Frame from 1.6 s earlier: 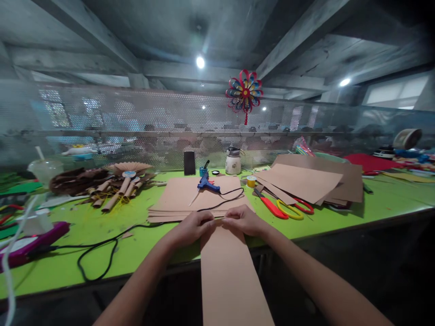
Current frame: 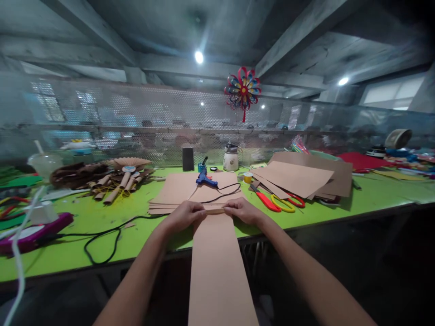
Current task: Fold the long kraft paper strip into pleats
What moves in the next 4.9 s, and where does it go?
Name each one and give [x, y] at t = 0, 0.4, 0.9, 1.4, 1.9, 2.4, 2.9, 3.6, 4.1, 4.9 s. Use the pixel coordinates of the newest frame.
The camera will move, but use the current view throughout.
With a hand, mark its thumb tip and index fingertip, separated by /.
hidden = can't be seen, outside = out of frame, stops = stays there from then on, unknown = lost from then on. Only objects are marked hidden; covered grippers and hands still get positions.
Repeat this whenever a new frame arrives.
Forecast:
long kraft paper strip: [220, 269] [216, 254] [218, 258] [220, 269] [217, 263] [217, 272] [223, 281] [223, 288] [208, 278] [210, 263]
left hand: [206, 213]/[202, 220] [202, 214]/[202, 217] [208, 217]/[209, 216] [209, 217]/[208, 221] [216, 212]/[211, 220] [216, 210]/[209, 219] [212, 213]/[213, 213] [206, 212]/[204, 213] [208, 208]/[211, 207] [213, 206]/[205, 213]
right hand: [224, 209]/[225, 216] [221, 210]/[223, 216] [220, 212]/[223, 218] [219, 213]/[220, 217] [218, 213]/[223, 220] [219, 210]/[224, 216] [222, 206]/[225, 210] [228, 200]/[223, 202] [217, 208]/[211, 202] [210, 205]/[211, 207]

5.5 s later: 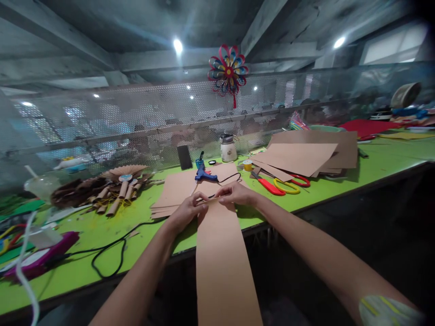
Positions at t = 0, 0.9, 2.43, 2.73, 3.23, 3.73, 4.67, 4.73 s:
long kraft paper strip: [224, 263] [215, 258] [237, 258] [233, 259] [250, 259] [244, 248] [245, 258] [246, 258]
left hand: [210, 207]/[209, 202] [212, 204]/[209, 209] [215, 201]/[216, 205] [215, 201]/[214, 204] [218, 203]/[219, 212] [218, 200]/[224, 203] [218, 199]/[216, 209] [219, 200]/[217, 210]
right hand: [221, 203]/[215, 201] [219, 203]/[212, 203] [220, 188]/[219, 195] [219, 190]/[227, 199] [220, 191]/[226, 199] [221, 187]/[225, 196] [219, 198]/[219, 198] [219, 198]/[220, 198]

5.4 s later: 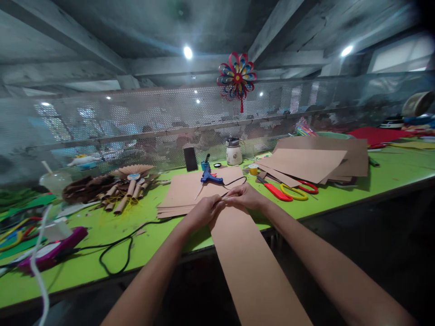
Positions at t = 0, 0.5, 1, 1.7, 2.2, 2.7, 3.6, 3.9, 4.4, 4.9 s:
long kraft paper strip: [250, 265] [247, 266] [247, 267] [248, 266] [243, 265] [246, 266] [224, 262] [232, 262] [239, 263] [239, 263]
left hand: [225, 203]/[222, 209] [227, 202]/[222, 210] [227, 205]/[224, 212] [223, 205]/[218, 213] [220, 204]/[213, 215] [220, 207]/[213, 216] [213, 202]/[214, 205] [217, 199]/[214, 204] [213, 202]/[210, 206] [218, 204]/[216, 207]
right hand: [226, 201]/[224, 201] [227, 200]/[227, 204] [225, 204]/[224, 207] [229, 200]/[228, 205] [230, 195]/[237, 202] [226, 202]/[226, 203] [229, 198]/[228, 202] [229, 198]/[228, 202] [228, 198]/[226, 202] [227, 201]/[224, 204]

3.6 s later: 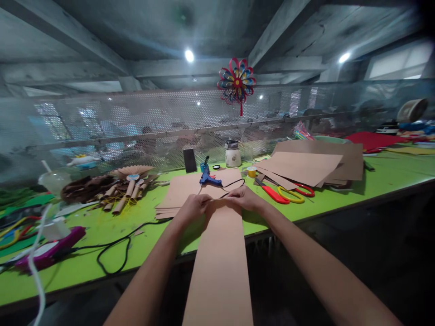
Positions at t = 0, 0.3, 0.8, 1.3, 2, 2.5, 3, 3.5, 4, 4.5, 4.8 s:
long kraft paper strip: [222, 263] [229, 262] [236, 263] [236, 264] [233, 263] [236, 257] [234, 263] [234, 264] [254, 257] [259, 257] [254, 263]
left hand: [211, 203]/[213, 206] [215, 200]/[212, 205] [212, 203]/[208, 208] [217, 206]/[214, 209] [219, 205]/[209, 214] [214, 200]/[204, 211] [223, 203]/[223, 206] [222, 203]/[223, 207] [222, 203]/[223, 209] [225, 209]/[227, 210] [226, 207]/[228, 208]
right hand: [227, 200]/[226, 204] [227, 200]/[226, 204] [226, 200]/[225, 204] [225, 203]/[222, 205] [227, 201]/[230, 206] [230, 192]/[228, 194] [227, 196]/[221, 194] [224, 202]/[220, 198] [230, 194]/[227, 193] [231, 192]/[222, 195] [226, 198]/[228, 198]

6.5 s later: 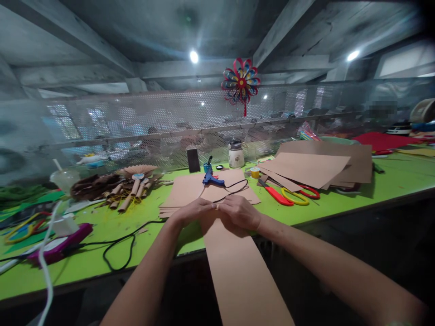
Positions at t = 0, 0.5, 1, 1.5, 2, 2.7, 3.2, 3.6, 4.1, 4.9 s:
left hand: [219, 207]/[214, 216] [221, 211]/[220, 217] [222, 209]/[219, 216] [217, 205]/[220, 209] [221, 210]/[224, 212] [224, 210]/[222, 215] [222, 210]/[224, 212] [223, 209]/[225, 209] [223, 206]/[221, 214] [224, 208]/[226, 212]
right hand: [222, 210]/[219, 212] [222, 211]/[220, 212] [222, 209]/[220, 209] [226, 206]/[219, 206] [226, 207]/[220, 205] [224, 201]/[227, 209] [226, 201]/[226, 206] [226, 201]/[226, 204] [227, 200]/[226, 203] [225, 205]/[223, 206]

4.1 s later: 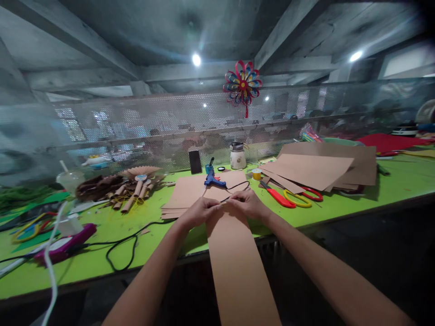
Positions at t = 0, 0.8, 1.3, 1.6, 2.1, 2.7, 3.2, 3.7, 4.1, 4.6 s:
long kraft paper strip: [238, 264] [236, 268] [234, 267] [231, 266] [237, 266] [245, 267] [252, 268] [250, 264] [244, 265] [242, 259]
right hand: [229, 202]/[227, 204] [227, 206]/[225, 207] [227, 207]/[226, 208] [229, 206]/[230, 209] [229, 203]/[231, 211] [228, 202]/[228, 209] [232, 199]/[234, 205] [231, 206]/[232, 208] [227, 209]/[232, 213] [226, 210]/[233, 215]

